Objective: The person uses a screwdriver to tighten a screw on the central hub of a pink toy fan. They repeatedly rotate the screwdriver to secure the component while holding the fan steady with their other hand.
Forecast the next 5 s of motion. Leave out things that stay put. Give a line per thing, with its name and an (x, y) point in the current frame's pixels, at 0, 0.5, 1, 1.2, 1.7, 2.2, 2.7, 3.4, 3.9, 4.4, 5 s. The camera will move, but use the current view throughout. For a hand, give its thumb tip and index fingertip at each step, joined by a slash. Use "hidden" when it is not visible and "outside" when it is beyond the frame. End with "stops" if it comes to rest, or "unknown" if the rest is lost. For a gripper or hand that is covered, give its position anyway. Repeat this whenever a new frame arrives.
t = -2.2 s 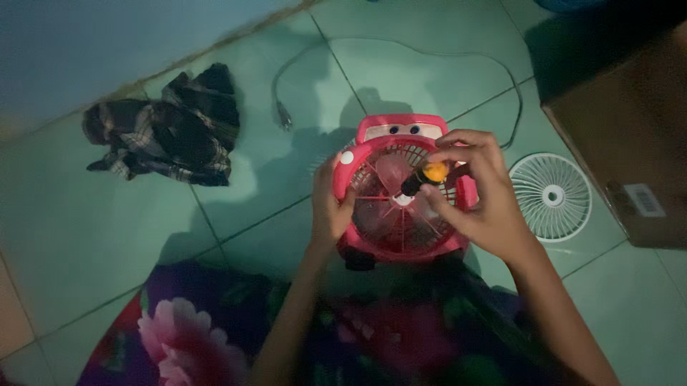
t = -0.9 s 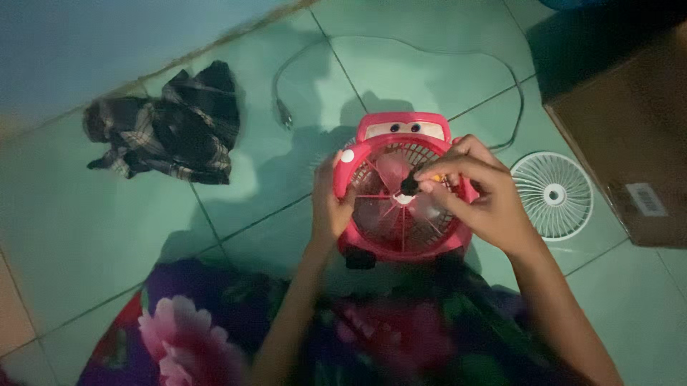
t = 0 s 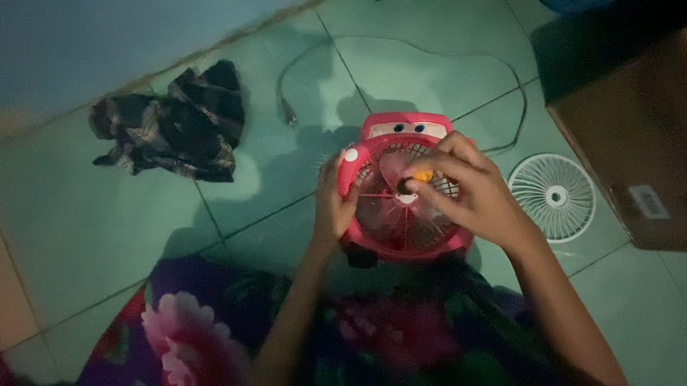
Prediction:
black screwdriver with orange cap: (415, 180) (421, 176) (420, 179) (421, 178) (413, 171) (425, 182) (429, 197) (436, 171) (412, 166) (421, 186) (412, 184)
left hand: (357, 183)/(343, 150) (353, 186)/(342, 151) (355, 184)/(341, 150) (355, 184)/(343, 151) (355, 185)/(327, 144) (357, 184)/(345, 148) (359, 182)/(347, 148) (356, 184)/(348, 148) (355, 184)/(348, 148) (354, 184)/(343, 146) (356, 184)/(340, 146)
right hand: (414, 194)/(409, 173) (421, 188)/(416, 171) (418, 190)/(416, 174) (422, 186)/(418, 175) (420, 183)/(411, 153) (409, 203)/(425, 185) (419, 215)/(433, 184) (417, 158)/(454, 136) (418, 179)/(414, 135) (421, 199)/(412, 184) (418, 200)/(407, 170)

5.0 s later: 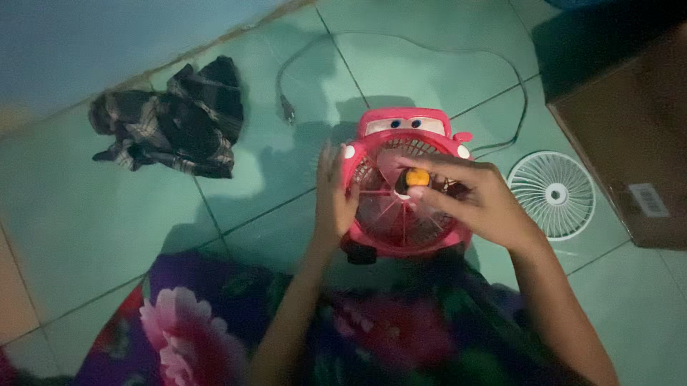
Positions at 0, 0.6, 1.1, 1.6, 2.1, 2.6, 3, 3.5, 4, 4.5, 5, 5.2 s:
black screwdriver with orange cap: (413, 181) (424, 168) (428, 175) (417, 168) (424, 188) (420, 184) (419, 178) (418, 178) (417, 173) (424, 174) stops
right hand: (419, 197)/(409, 168) (435, 176)/(427, 142) (421, 182)/(424, 158) (428, 182)/(420, 142) (411, 198)/(417, 175) (419, 201)/(418, 159) (425, 188)/(420, 161) (424, 186)/(415, 160) (424, 178)/(413, 154) (436, 181)/(419, 161) (424, 188)/(415, 169) (432, 191)/(420, 172)

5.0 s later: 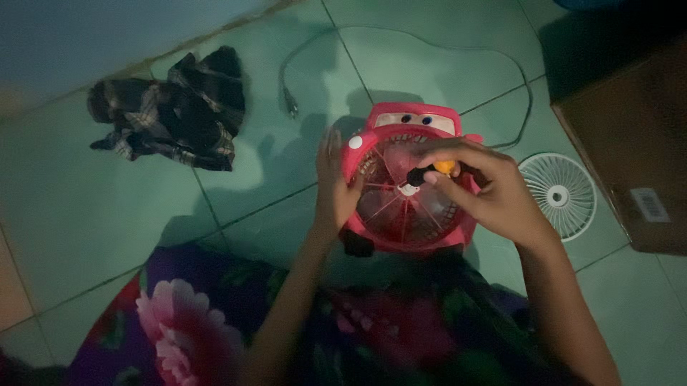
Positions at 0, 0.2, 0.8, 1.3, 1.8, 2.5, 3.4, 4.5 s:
right hand: (430, 183)/(422, 164) (437, 186)/(426, 167) (440, 178)/(446, 139) (443, 181)/(422, 154) (423, 192)/(449, 161) (447, 168)/(433, 140) (420, 200)/(417, 163) (419, 195)/(446, 158)

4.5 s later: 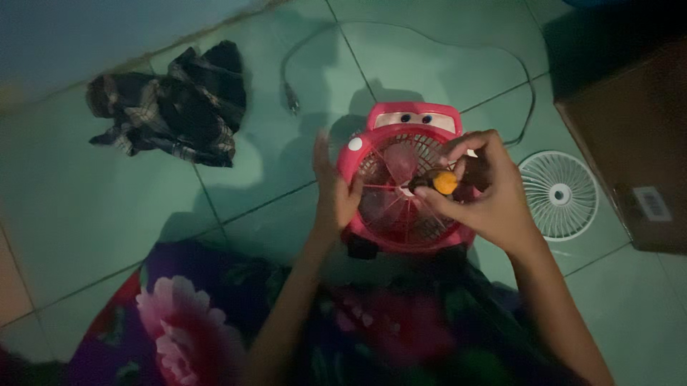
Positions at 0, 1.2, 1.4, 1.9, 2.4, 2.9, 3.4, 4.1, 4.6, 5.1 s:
black screwdriver with orange cap: (433, 182) (439, 178) (438, 173) (446, 173) (445, 180) (443, 162) (443, 167) (449, 168) (432, 165) (438, 176)
right hand: (422, 194)/(450, 157) (429, 183)/(464, 145) (432, 181)/(460, 150) (438, 185)/(445, 166) (430, 183)/(463, 156) (453, 177)/(456, 140) (433, 182)/(446, 157) (437, 175)/(477, 145) (442, 178)/(436, 145) (417, 182)/(449, 142)

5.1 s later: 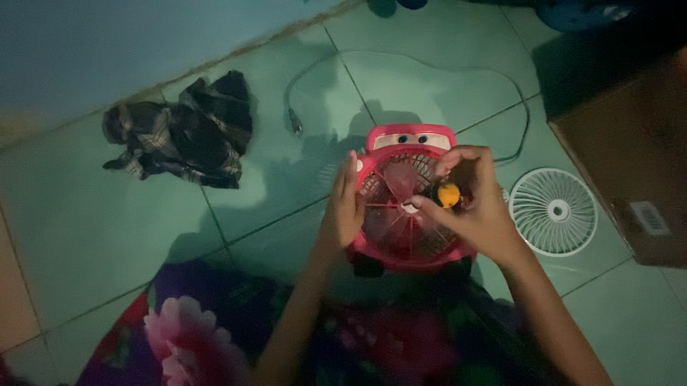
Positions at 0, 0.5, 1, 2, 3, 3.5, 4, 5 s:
left hand: (362, 191)/(354, 153) (358, 193)/(349, 155) (363, 192)/(356, 156) (363, 191)/(355, 154) (362, 192)/(346, 161) stops
right hand: (418, 202)/(447, 164) (438, 200)/(438, 168) (409, 196)/(430, 178) (426, 202)/(447, 185) (436, 233)/(424, 210) (429, 205)/(430, 189) (440, 201)/(440, 163) (448, 198)/(433, 177)

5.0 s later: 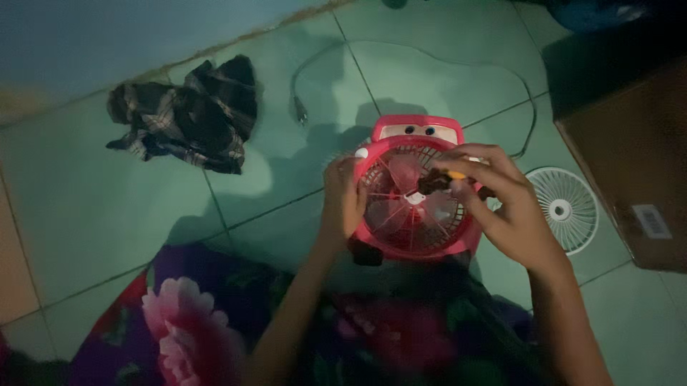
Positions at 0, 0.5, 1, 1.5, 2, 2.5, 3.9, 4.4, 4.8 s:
black screwdriver with orange cap: (440, 179) (440, 192) (440, 176) (452, 184) (444, 172) (450, 190) (454, 188) stops
right hand: (456, 189)/(442, 167) (429, 199)/(451, 173) (452, 191)/(454, 157) (441, 191)/(453, 176) (451, 182)/(457, 152) (442, 192)/(463, 186) (446, 199)/(475, 165) (444, 196)/(463, 176) (461, 174)/(487, 166)

